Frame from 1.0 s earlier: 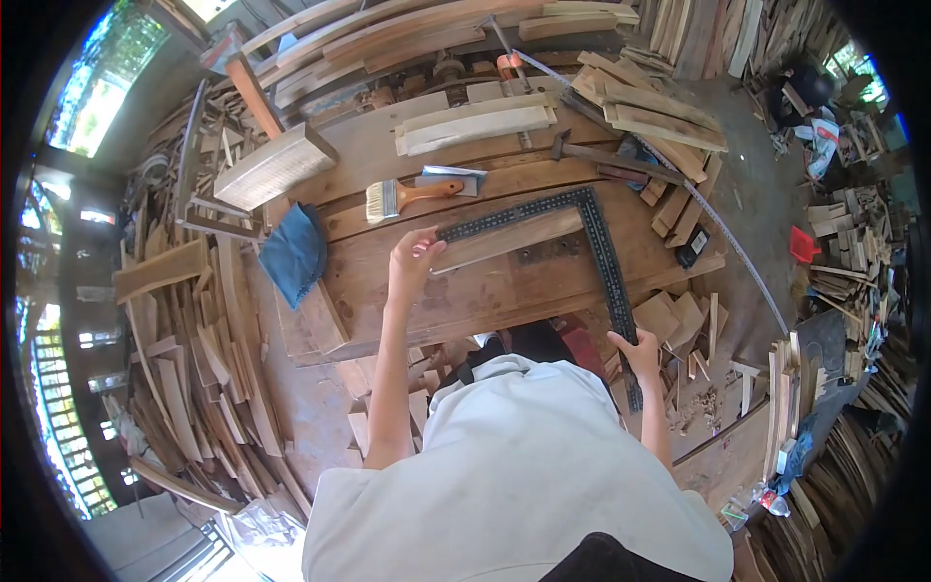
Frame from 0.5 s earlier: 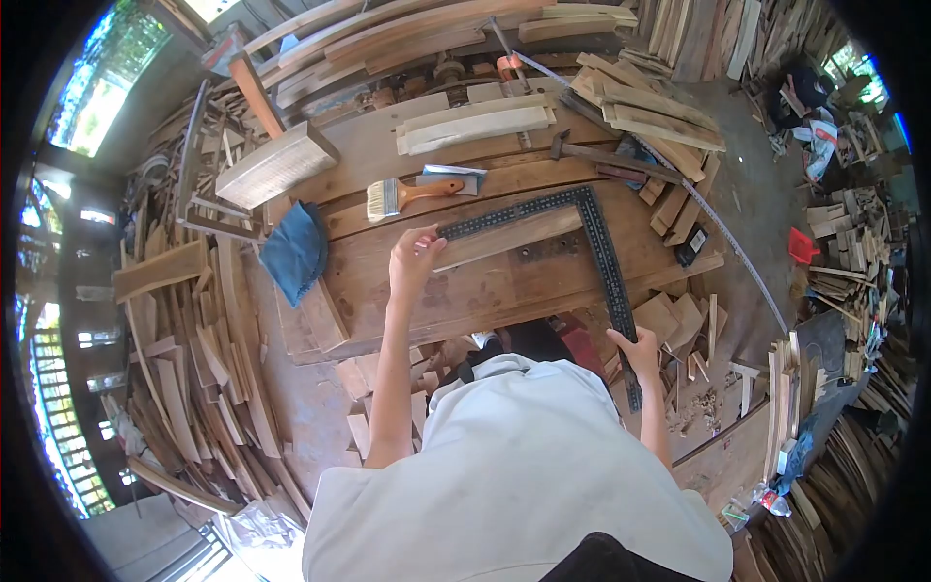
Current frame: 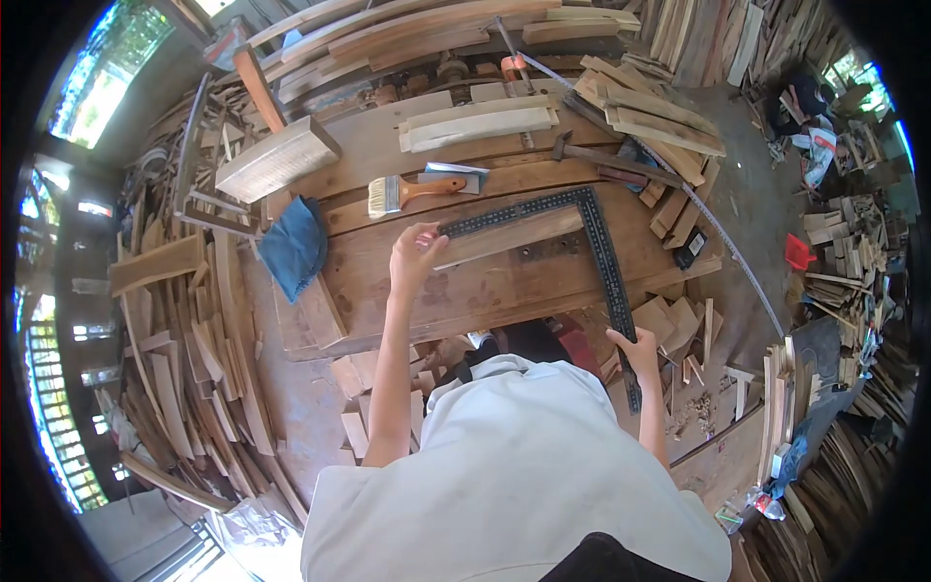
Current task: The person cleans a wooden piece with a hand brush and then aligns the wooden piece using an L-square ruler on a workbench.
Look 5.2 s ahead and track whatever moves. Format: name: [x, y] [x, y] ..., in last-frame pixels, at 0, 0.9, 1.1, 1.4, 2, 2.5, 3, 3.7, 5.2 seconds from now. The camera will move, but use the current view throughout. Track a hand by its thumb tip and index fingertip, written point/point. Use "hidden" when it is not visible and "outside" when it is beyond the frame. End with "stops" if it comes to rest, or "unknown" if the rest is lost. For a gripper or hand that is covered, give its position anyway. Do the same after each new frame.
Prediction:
black metal L-square ruler: [596, 230] [453, 171] [413, 139] [384, 142] [389, 135] stops
left hand: [444, 241]/[436, 227] [335, 298]/[349, 319] [311, 296]/[336, 304] [337, 267]/[360, 271] [343, 242]/[358, 263] [364, 249]/[356, 241] [517, 293]/[525, 284] [582, 377]/[592, 366] [596, 348]/[603, 336]
right hand: [610, 331]/[623, 346] [573, 267]/[592, 250] [547, 185]/[556, 140] [546, 200]/[550, 169] [619, 278]/[622, 263] [589, 280]/[589, 264] [618, 419]/[611, 411] [591, 447]/[599, 453] [594, 461]/[590, 469]

